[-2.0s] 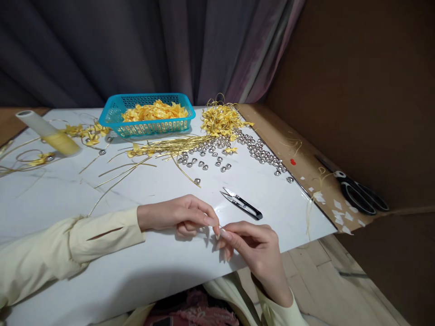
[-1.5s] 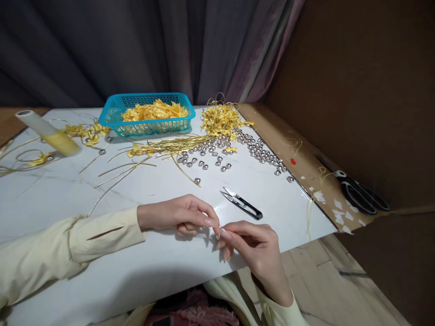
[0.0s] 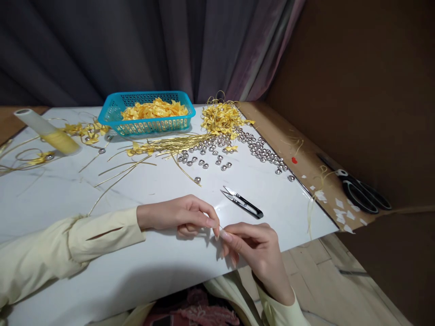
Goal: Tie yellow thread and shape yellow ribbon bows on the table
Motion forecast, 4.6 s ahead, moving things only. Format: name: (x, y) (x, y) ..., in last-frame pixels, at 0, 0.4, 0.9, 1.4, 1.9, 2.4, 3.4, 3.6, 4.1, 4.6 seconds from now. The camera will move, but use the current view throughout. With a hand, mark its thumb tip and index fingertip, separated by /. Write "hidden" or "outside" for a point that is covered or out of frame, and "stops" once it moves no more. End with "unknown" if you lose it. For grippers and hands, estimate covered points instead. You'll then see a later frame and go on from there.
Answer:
right hand: (223, 234)/(217, 243) (222, 232)/(217, 244) (222, 232)/(218, 244) (222, 233)/(218, 245) (220, 236)/(217, 246) (218, 237)/(219, 254) (218, 238)/(223, 261) (219, 237)/(223, 258) (222, 235)/(219, 247) (222, 237)/(217, 248)

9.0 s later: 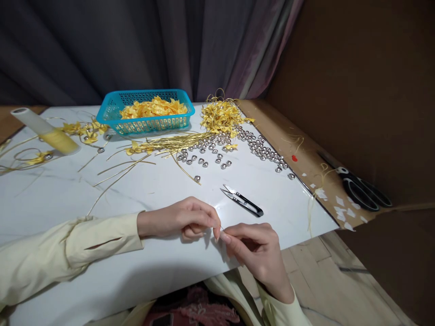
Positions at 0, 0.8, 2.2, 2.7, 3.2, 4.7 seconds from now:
thin metal needle: (222, 230) (210, 227) (233, 219) (238, 220) (230, 219) (227, 225)
fine yellow thread: (217, 225) (217, 213) (226, 225) (227, 220) (226, 216) (224, 223)
left hand: (218, 226)/(215, 238) (216, 210)/(219, 215) (221, 225)/(224, 235) (221, 218)/(224, 225) (224, 211)/(224, 220) (218, 221)/(222, 229)
right hand: (222, 233)/(219, 245) (214, 231)/(207, 234) (234, 217)/(232, 230) (243, 219)/(237, 230) (232, 226)/(231, 241) (229, 229)/(226, 246)

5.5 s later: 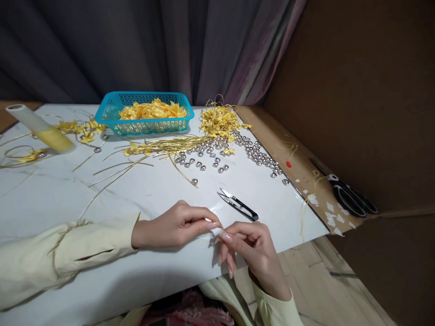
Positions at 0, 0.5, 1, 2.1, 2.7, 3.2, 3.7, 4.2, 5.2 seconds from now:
thin metal needle: (223, 229) (224, 229) (219, 237) (218, 240) (218, 239) (218, 239) (218, 238) (218, 236) (220, 235)
fine yellow thread: (220, 226) (219, 231) (216, 236) (216, 238) (215, 237) (216, 237) (216, 236) (216, 234) (222, 229)
left hand: (214, 224)/(218, 231) (216, 227)/(216, 236) (215, 236)/(215, 244) (214, 237)/(213, 245) (214, 237)/(213, 245) (214, 237)/(213, 245) (215, 237)/(213, 245) (214, 235)/(214, 242) (220, 231)/(215, 241)
right hand: (224, 232)/(222, 252) (226, 234)/(223, 250) (220, 240)/(222, 254) (218, 246)/(219, 259) (219, 246)/(218, 259) (218, 246)/(217, 258) (217, 245)/(217, 258) (217, 242)/(219, 256) (217, 240)/(222, 255)

